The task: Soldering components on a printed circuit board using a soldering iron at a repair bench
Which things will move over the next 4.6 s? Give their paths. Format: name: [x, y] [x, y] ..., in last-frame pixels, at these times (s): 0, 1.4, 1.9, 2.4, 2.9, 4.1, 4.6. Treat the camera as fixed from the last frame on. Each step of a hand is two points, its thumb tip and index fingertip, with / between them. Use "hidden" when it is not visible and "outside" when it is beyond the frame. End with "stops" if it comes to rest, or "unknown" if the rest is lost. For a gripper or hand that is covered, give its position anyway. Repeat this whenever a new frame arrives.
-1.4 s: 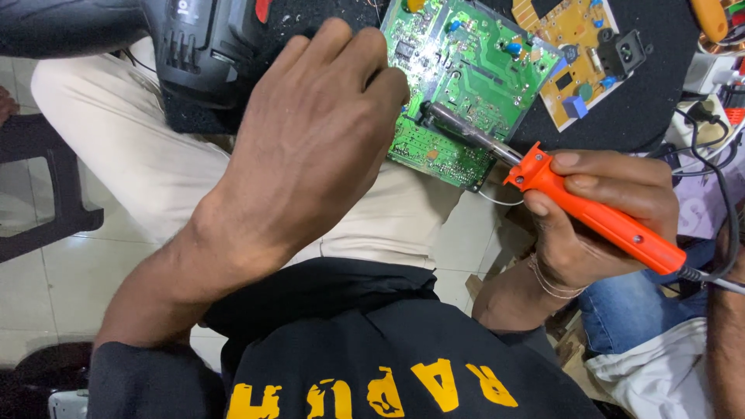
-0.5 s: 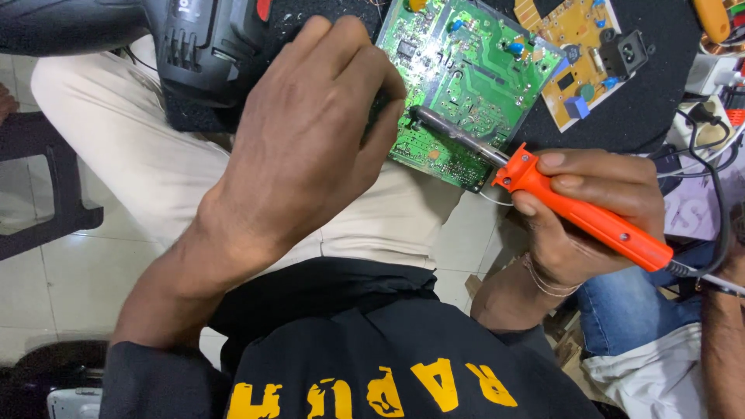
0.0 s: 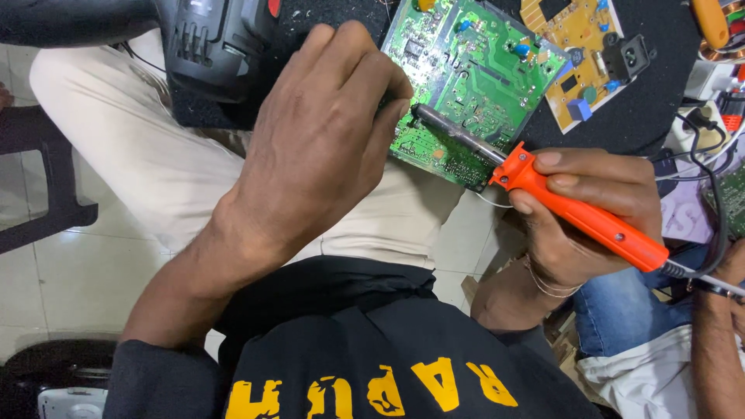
right hand: [516, 190]/[560, 184] [517, 178]/[560, 178] [515, 182]/[557, 181] [524, 171]/[569, 171] [522, 179]/[565, 177] [522, 173]/[566, 173] [513, 185]/[554, 185]

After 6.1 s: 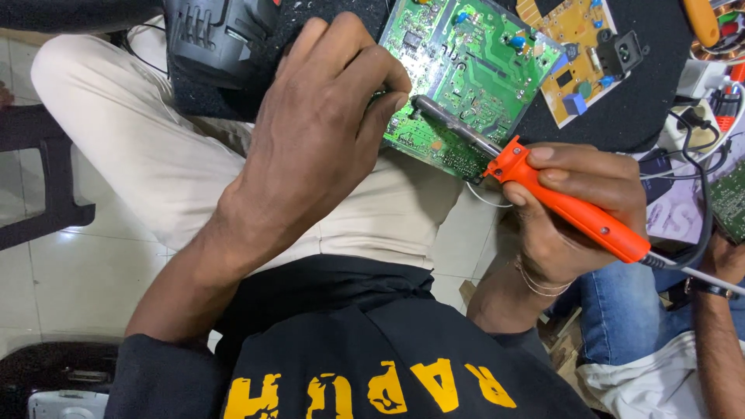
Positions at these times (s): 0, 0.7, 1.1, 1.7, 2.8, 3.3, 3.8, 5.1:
right hand: [510, 181]/[545, 178] [520, 183]/[560, 181] [512, 179]/[549, 176] [510, 175]/[550, 175] [521, 175]/[561, 176] [518, 175]/[564, 176] [518, 175]/[557, 175] [510, 177]/[548, 178]

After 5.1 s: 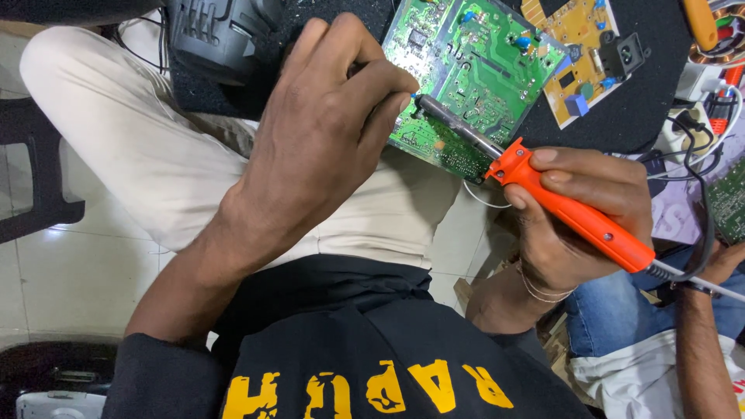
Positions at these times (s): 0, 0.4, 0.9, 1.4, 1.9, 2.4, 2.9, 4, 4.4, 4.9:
right hand: [513, 179]/[551, 182] [513, 176]/[550, 179] [512, 175]/[551, 175] [517, 177]/[557, 181] [517, 176]/[562, 181] [515, 179]/[560, 180] [515, 176]/[558, 180] [513, 175]/[559, 177] [519, 177]/[563, 180] [528, 178]/[578, 182]

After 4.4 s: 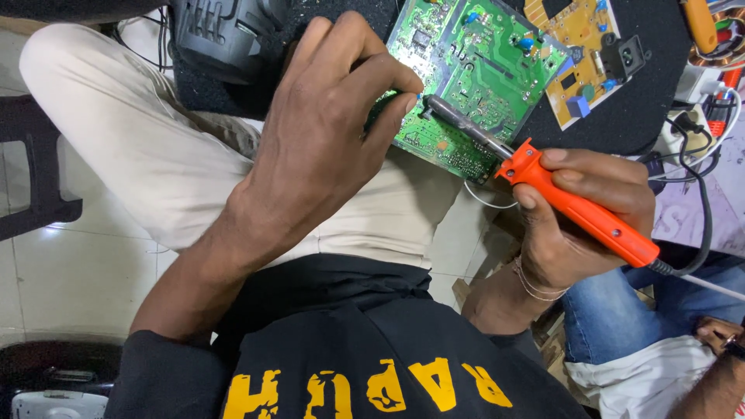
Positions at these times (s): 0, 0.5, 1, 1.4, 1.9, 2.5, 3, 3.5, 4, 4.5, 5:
orange-handled soldering iron: [539, 177] [548, 177] [549, 178] [563, 179] [580, 192] [575, 188] [572, 188] [568, 187] [569, 187] [571, 189] [579, 192]
small blue capacitor: [419, 97] [419, 95] [418, 94] [418, 93] [418, 93] [418, 93] [418, 93] [418, 93] [418, 93] [425, 112] hidden
left hand: [407, 87]/[408, 87] [405, 85]/[407, 88] [408, 86]/[405, 85] [397, 71]/[418, 26] [400, 91]/[417, 70] [399, 90]/[417, 84] [403, 91]/[418, 78] [401, 86]/[414, 86] [401, 92]/[414, 86] [420, 115]/[417, 100] [427, 95]/[411, 106]
right hand: [521, 178]/[565, 181] [531, 179]/[580, 182] [535, 180]/[584, 181] [552, 183]/[600, 186] [572, 210]/[622, 208] [567, 201]/[618, 202] [562, 203]/[614, 202] [560, 201]/[609, 203] [561, 202]/[610, 201] [565, 203]/[609, 203] [571, 205]/[620, 204]

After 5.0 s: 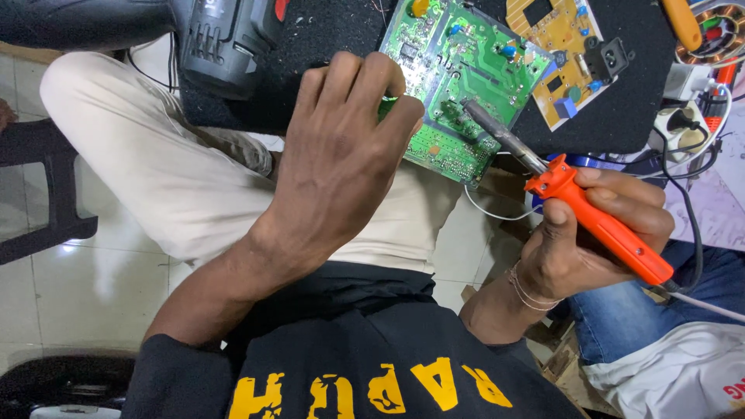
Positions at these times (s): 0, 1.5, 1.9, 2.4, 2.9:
orange-handled soldering iron: [565, 191] [542, 180] [511, 170] [495, 165] [499, 162]
left hand: [415, 105]/[399, 116] [379, 112]/[374, 97] [362, 116]/[358, 95] [346, 111]/[357, 93] [348, 108]/[353, 97]
right hand: [556, 204]/[605, 201] [531, 190]/[580, 188] [496, 177]/[545, 174] [480, 170]/[529, 166] [483, 165]/[534, 162]

